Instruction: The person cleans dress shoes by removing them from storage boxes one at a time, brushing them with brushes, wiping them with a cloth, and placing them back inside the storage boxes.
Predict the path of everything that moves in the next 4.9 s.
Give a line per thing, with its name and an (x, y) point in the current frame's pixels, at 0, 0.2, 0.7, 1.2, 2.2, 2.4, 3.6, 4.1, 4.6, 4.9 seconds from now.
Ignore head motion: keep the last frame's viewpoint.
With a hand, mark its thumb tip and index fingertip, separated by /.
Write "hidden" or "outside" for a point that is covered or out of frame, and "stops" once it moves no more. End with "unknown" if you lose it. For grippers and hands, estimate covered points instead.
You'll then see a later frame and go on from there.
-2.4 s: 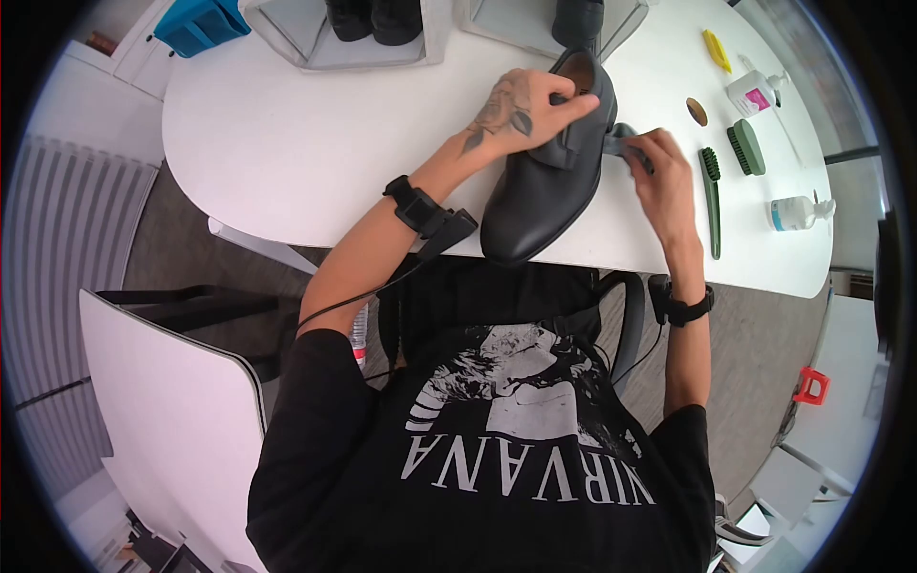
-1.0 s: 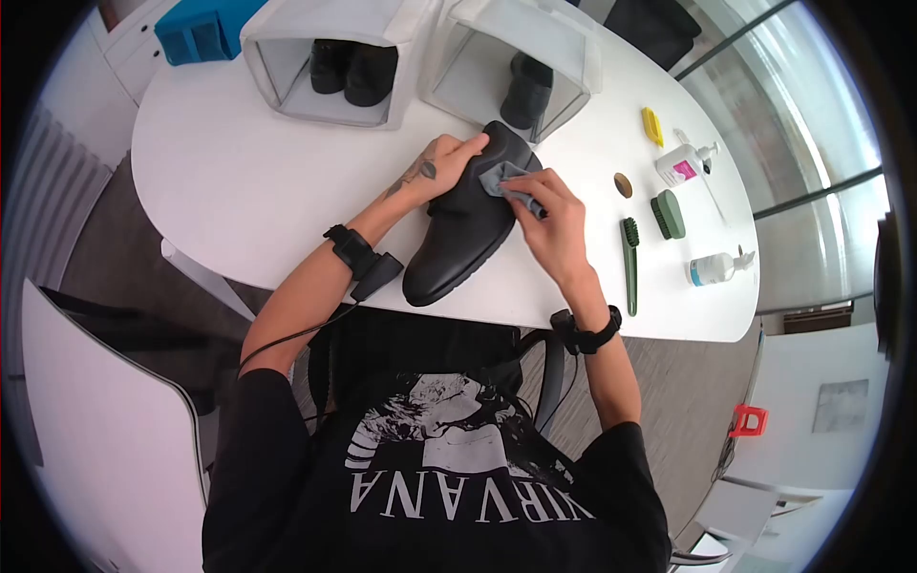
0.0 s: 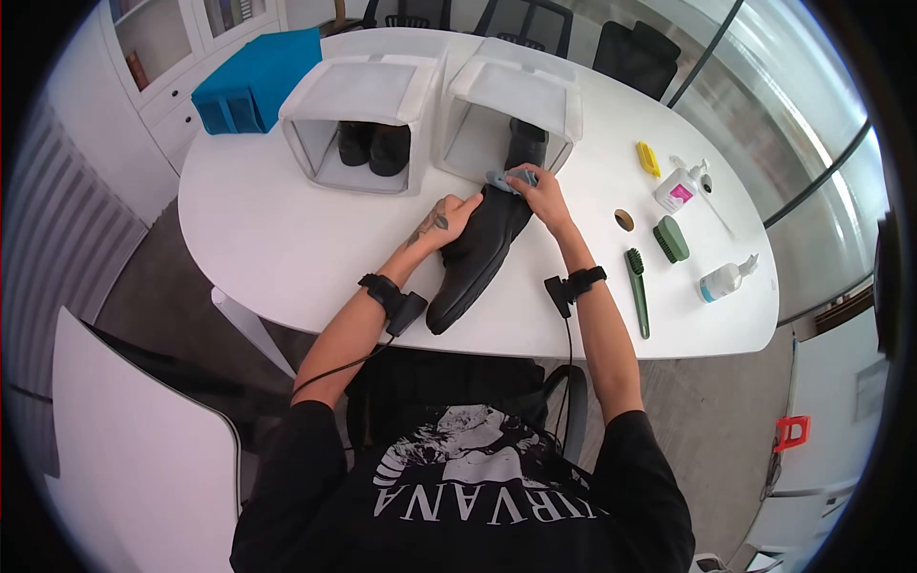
gray-blue cloth: (509, 179) (513, 180) (517, 183) (519, 182) (518, 182) (517, 182) (518, 182) (517, 190) (517, 198) (515, 205)

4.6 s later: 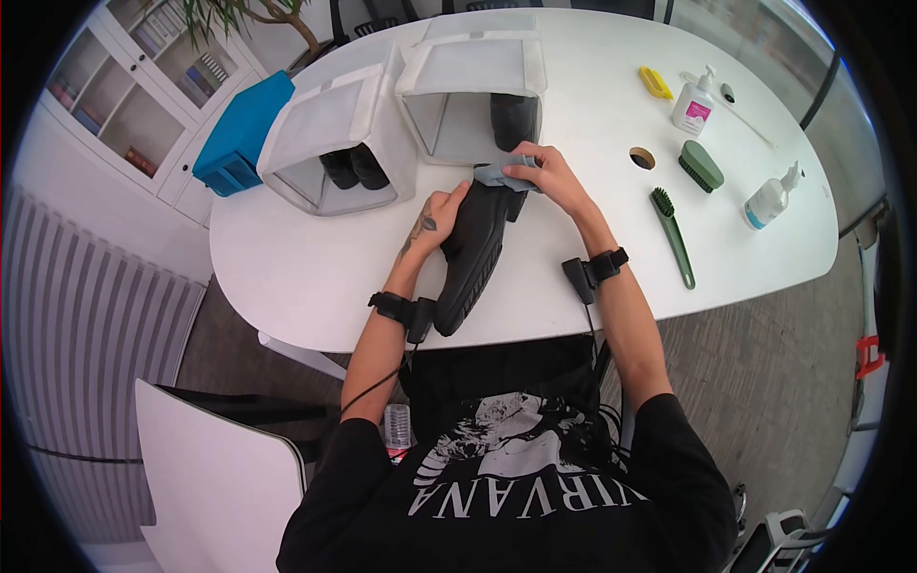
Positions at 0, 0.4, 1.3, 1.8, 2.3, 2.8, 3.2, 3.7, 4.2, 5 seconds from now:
gray-blue cloth: (503, 173) (497, 183) (503, 177) (498, 185) (508, 189) (497, 208) (489, 228) (488, 222) (450, 283) (475, 198)
right hand: (506, 165)/(507, 163) (501, 187)/(500, 182) (513, 181)/(512, 171) (494, 187)/(489, 176) (513, 190)/(503, 186) (508, 203)/(498, 198) (502, 229)/(491, 225) (500, 225)/(487, 224) (459, 282)/(445, 280) (477, 202)/(471, 197)

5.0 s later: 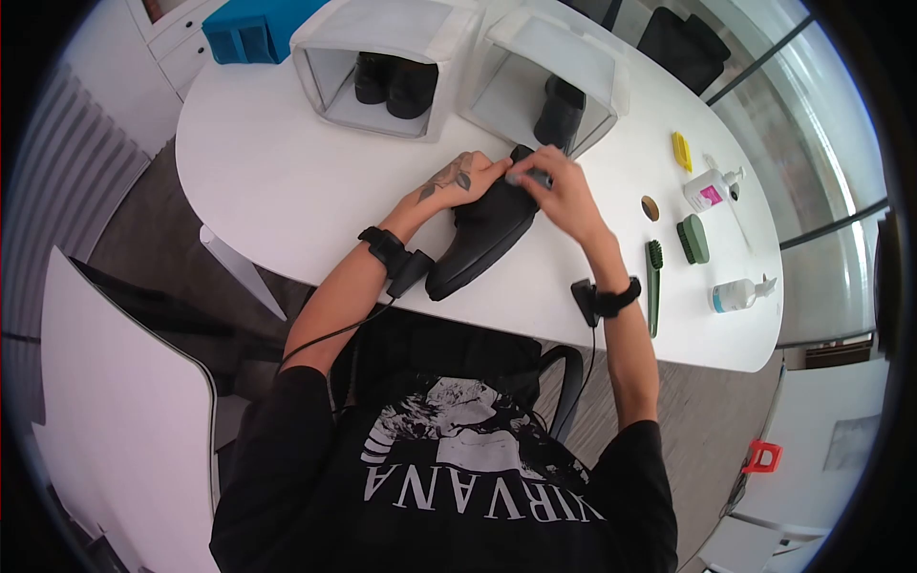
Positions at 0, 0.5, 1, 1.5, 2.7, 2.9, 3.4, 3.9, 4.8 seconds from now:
black leather dress shoe: (487, 226) (495, 231) (513, 240) (485, 207) (486, 209) stops
gray-blue cloth: (521, 176) (529, 198) (500, 272) (498, 226) (478, 242) (501, 267) (504, 240) (525, 226) (484, 280)
left hand: (510, 161)/(482, 176) (522, 163)/(485, 181) (539, 199)/(503, 197) (518, 165)/(482, 171) (513, 161)/(493, 162) (514, 164)/(497, 167) stops
right hand: (521, 181)/(517, 173) (529, 207)/(527, 197) (499, 277)/(498, 268) (509, 239)/(512, 226) (508, 262)/(486, 246) (528, 286)/(505, 269) (525, 256)/(511, 244) (538, 240)/(528, 230) (508, 296)/(492, 281)

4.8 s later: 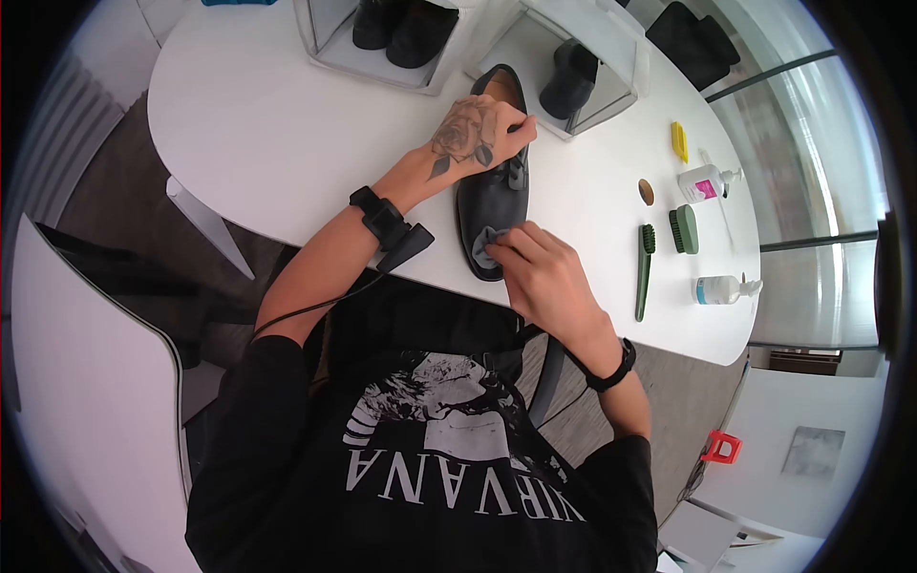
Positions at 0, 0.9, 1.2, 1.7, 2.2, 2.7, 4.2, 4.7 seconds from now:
gray-blue cloth: (487, 249) (464, 215) (498, 238) (463, 220) (522, 273) (498, 233) (530, 209) (517, 216)
left hand: (534, 125)/(508, 136) (506, 145)/(492, 139) (487, 153)/(485, 137) (496, 152)/(496, 141) (509, 141)/(497, 139) (534, 128)/(509, 135) stops
right hand: (512, 268)/(497, 251) (488, 243)/(479, 228) (504, 275)/(498, 263) (484, 248)/(481, 239) (539, 302)/(530, 290) (524, 254)/(513, 245) (548, 227)/(536, 210) (538, 240)/(525, 222)

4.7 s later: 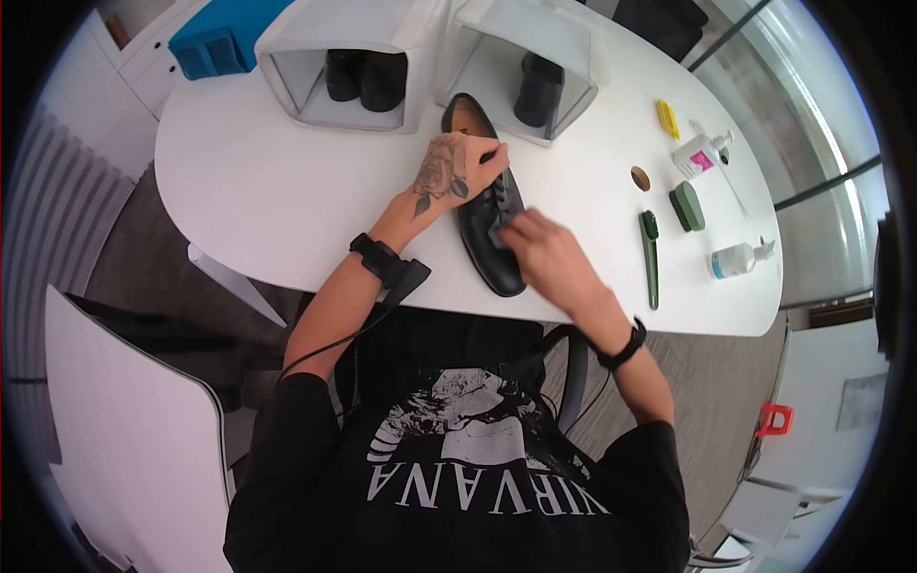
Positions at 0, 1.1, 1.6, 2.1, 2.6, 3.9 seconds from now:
gray-blue cloth: (502, 232) (508, 264) (500, 192) (492, 178) (496, 194) (510, 191)
left hand: (505, 149)/(486, 158) (498, 169)/(487, 158) (499, 137)/(464, 161) stops
right hand: (526, 251)/(510, 236) (525, 294)/(509, 273) (518, 202)/(505, 188) (512, 185)/(501, 172) (524, 205)/(507, 191) (530, 215)/(516, 203)

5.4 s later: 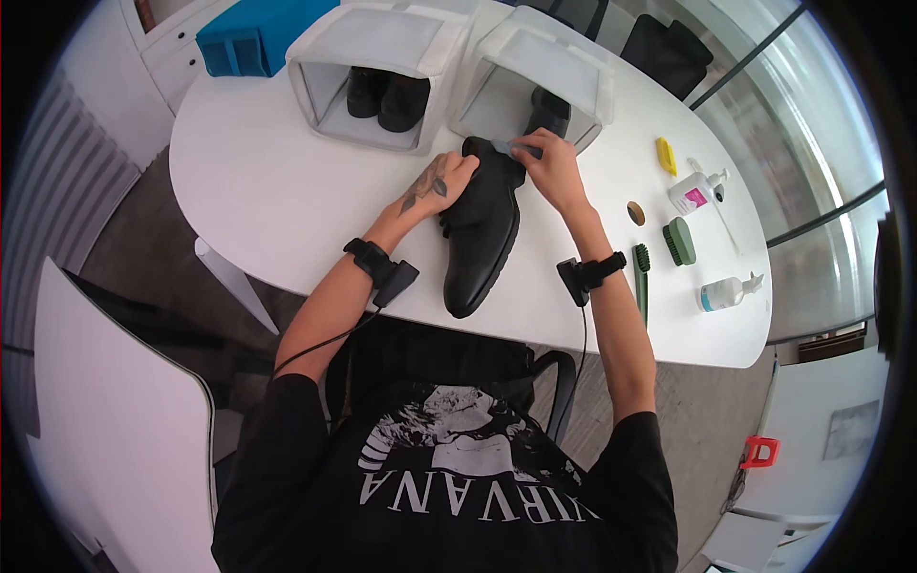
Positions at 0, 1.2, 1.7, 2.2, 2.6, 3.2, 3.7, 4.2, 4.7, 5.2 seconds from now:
black leather dress shoe: (481, 225) (497, 227) (496, 227) (494, 224) (496, 224) (499, 219) (506, 222) (506, 228) (504, 229) (595, 239)
gray-blue cloth: (510, 148) (527, 267) (513, 253) (483, 284) (470, 285) (503, 277) (460, 329) (585, 252) stops
left hand: (479, 162)/(460, 170) (508, 209)/(463, 193) (519, 204)/(482, 200) (516, 196)/(484, 200) (517, 194)/(484, 200) (520, 195)/(486, 196) (517, 193)/(487, 192) (511, 189)/(486, 190) (470, 212)/(472, 192) (650, 499)/(654, 480)
right hand: (516, 151)/(517, 142) (540, 279)/(535, 266) (525, 276)/(516, 262) (502, 308)/(490, 289) (487, 315)/(474, 291) (521, 299)/(514, 282) (498, 337)/(491, 324) (625, 261)/(634, 255) (633, 299)/(640, 308) (640, 298)/(642, 299)

